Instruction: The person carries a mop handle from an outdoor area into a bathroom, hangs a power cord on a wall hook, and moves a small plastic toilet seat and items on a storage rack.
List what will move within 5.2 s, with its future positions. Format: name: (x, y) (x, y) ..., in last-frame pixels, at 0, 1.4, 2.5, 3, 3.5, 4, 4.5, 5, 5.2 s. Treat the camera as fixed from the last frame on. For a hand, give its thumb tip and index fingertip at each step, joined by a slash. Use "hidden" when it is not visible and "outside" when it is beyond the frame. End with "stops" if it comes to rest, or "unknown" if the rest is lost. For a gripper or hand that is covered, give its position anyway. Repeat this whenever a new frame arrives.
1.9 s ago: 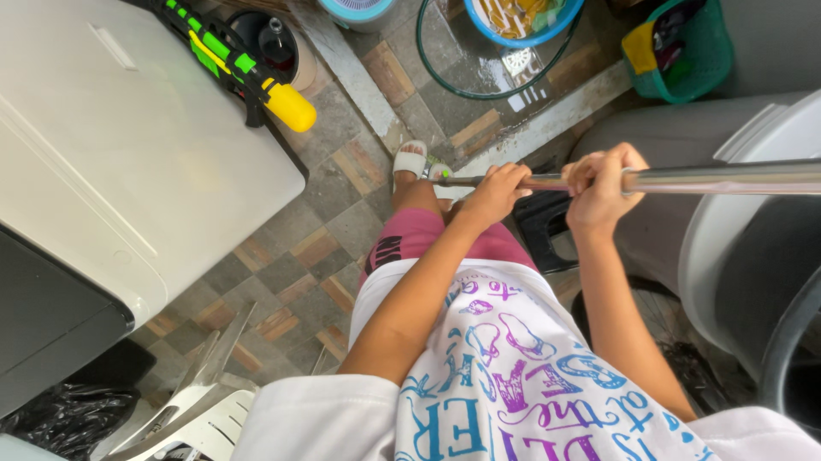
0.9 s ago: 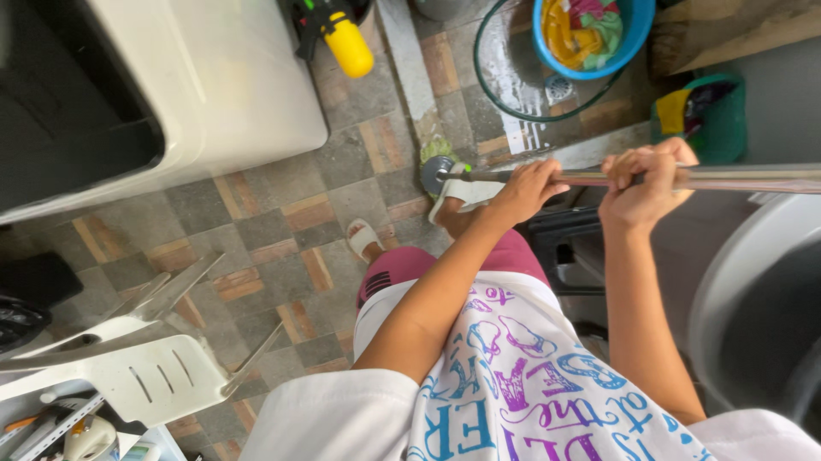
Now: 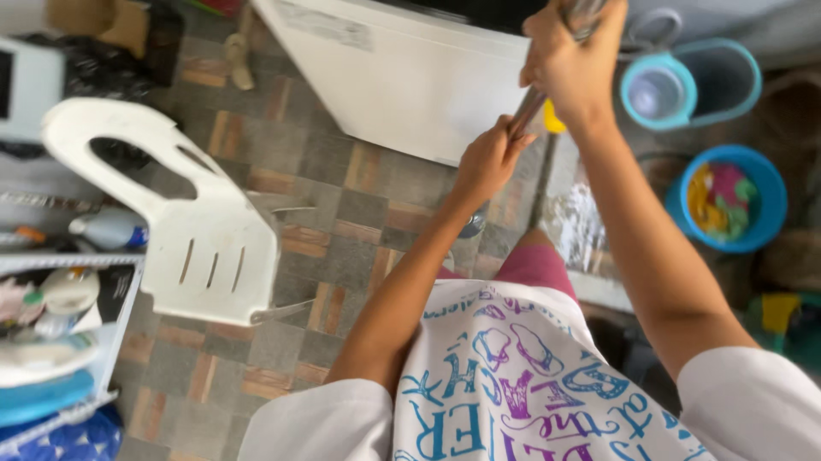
mop with metal handle and round head: (523, 115) outside outside outside outside outside outside outside outside
left hand: (531, 135)/(515, 133) outside outside outside outside outside outside outside outside

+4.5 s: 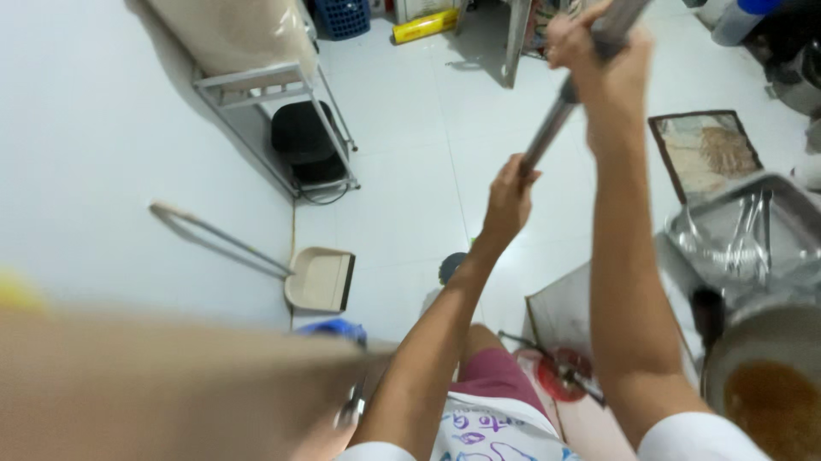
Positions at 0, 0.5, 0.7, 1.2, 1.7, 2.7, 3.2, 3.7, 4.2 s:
mop with metal handle and round head: (536, 151) (476, 19) outside outside outside outside outside outside outside
left hand: (535, 171)/(532, 159) (481, 41)/(479, 40) outside outside outside outside outside outside outside
right hand: (567, 39)/(569, 50) (482, 29)/(468, 39) outside/(468, 3) outside outside outside outside outside outside

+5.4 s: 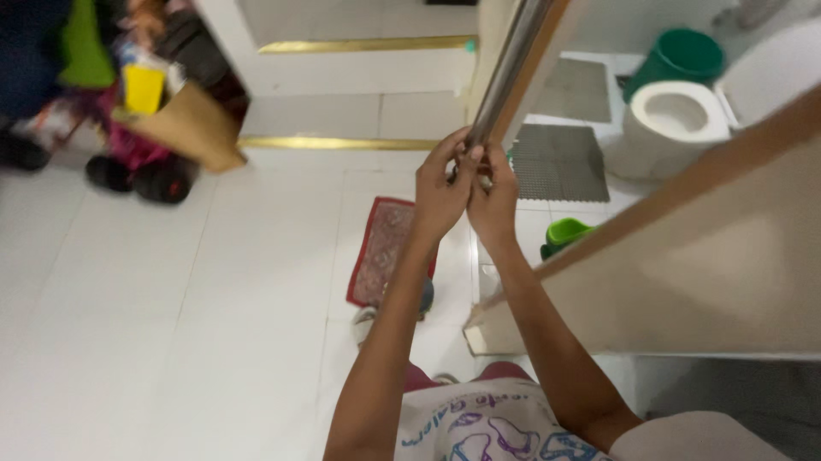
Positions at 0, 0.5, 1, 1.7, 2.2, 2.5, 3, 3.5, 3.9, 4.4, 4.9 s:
mop with metal handle and round head: (480, 134) (553, 116) (644, 101) (765, 107) (816, 111) (820, 124) (808, 139) (769, 152) (779, 138) stops
brown wooden bathroom door: (667, 205) (667, 205) (667, 205) (667, 205) (667, 205) (667, 205) (667, 205) (667, 205) (667, 205) (667, 205) (685, 239)
left hand: (478, 148)/(471, 125) (527, 81)/(535, 59) (624, 49)/(645, 17) (737, 23)/outside outside outside outside (794, 120)/(793, 121) outside/(818, 100) (800, 160)/(792, 180) (758, 187)/(734, 213)
right hand: (466, 158)/(472, 136) (517, 81)/(528, 71) (624, 48)/(635, 38) (755, 40)/(771, 39) outside (808, 79)/outside (807, 101)/outside (795, 122)/(820, 125) (819, 112)/outside (776, 179)/(800, 194) (692, 216)/(713, 239)

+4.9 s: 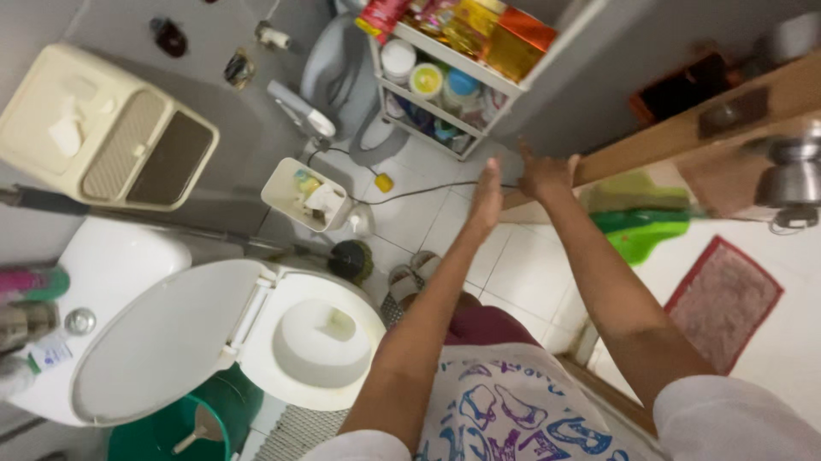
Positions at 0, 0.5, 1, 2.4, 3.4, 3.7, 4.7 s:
brown power cord with yellow end: (430, 190) (430, 190) (430, 190) outside outside outside (649, 201)
brown wooden bathroom door: (706, 141) (680, 286) outside stops
orange and black power strip: (682, 87) (682, 87) (682, 87) (643, 96) (632, 76) (651, 77) (733, 81)
left hand: (489, 162)/(495, 153) (428, 198)/(435, 189) (492, 203)/(492, 201) (617, 141)/(607, 136) (611, 120)/(602, 121) (631, 100)/(620, 99) (313, 200)/(313, 206)
right hand: (519, 181)/(525, 139) (471, 246)/(479, 202) (569, 204)/(575, 193) (628, 127)/(643, 113) (617, 111)/(633, 92) (637, 107)/(652, 89) (592, 132)/(593, 122)

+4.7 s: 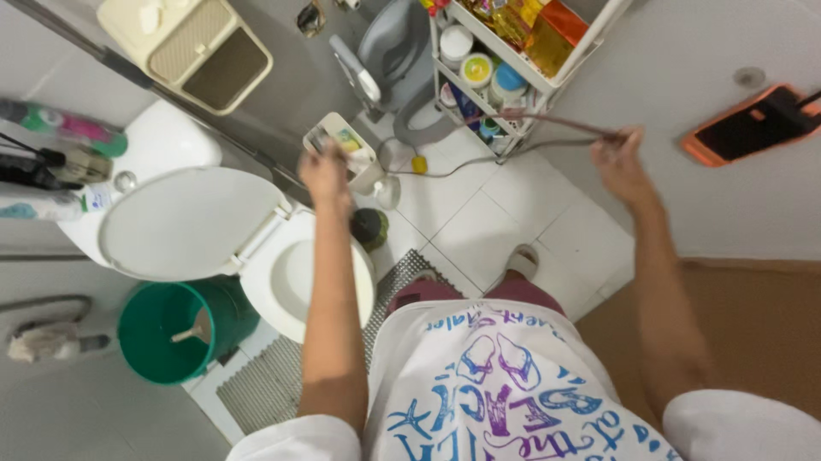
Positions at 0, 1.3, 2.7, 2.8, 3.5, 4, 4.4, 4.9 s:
brown power cord with yellow end: (539, 134) (707, 179) outside outside outside outside outside (733, 187)
left hand: (328, 137)/(327, 143) (645, 151)/(610, 130) (742, 219)/(695, 214) (779, 206)/(718, 206) outside (689, 225)/(716, 210) (711, 123)/(697, 143) (740, 190)/(741, 196)
right hand: (607, 143)/(612, 134) outside outside outside outside outside outside (696, 229)/(696, 219)

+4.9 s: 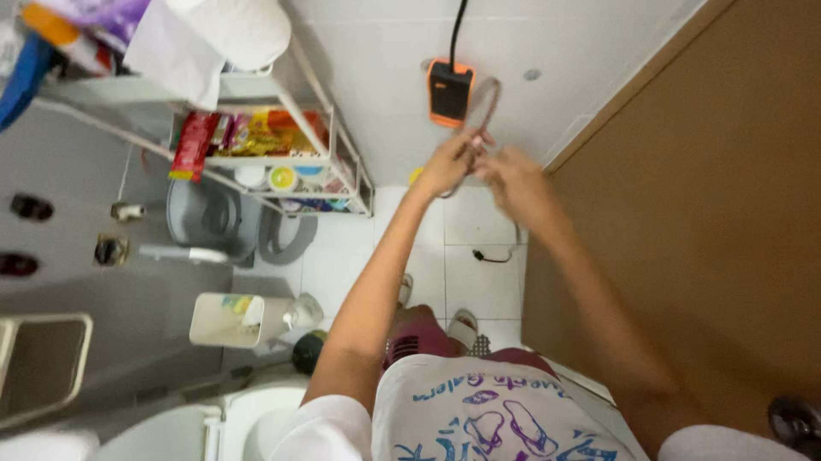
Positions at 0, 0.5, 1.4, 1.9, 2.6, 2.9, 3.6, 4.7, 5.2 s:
brown power cord with yellow end: (477, 138) (447, 181) (366, 208) (339, 248) (300, 210) (337, 219) (291, 220) (246, 245) (266, 246)
left hand: (481, 138)/(489, 139) (444, 180)/(448, 206) (363, 189)/(357, 176) (345, 268)/(327, 283) (284, 197)/(259, 168) (337, 198)/(343, 183) (213, 199)/(233, 202) (163, 254)/(138, 247) (212, 241)/(217, 224)
right hand: (481, 182)/(476, 176) (464, 120)/(471, 115) (363, 218)/(361, 203) (344, 189)/(340, 183) (383, 226)/(365, 213) (367, 197)/(349, 182) (359, 187)/(360, 177) (376, 198)/(382, 218) (379, 197)/(370, 212)

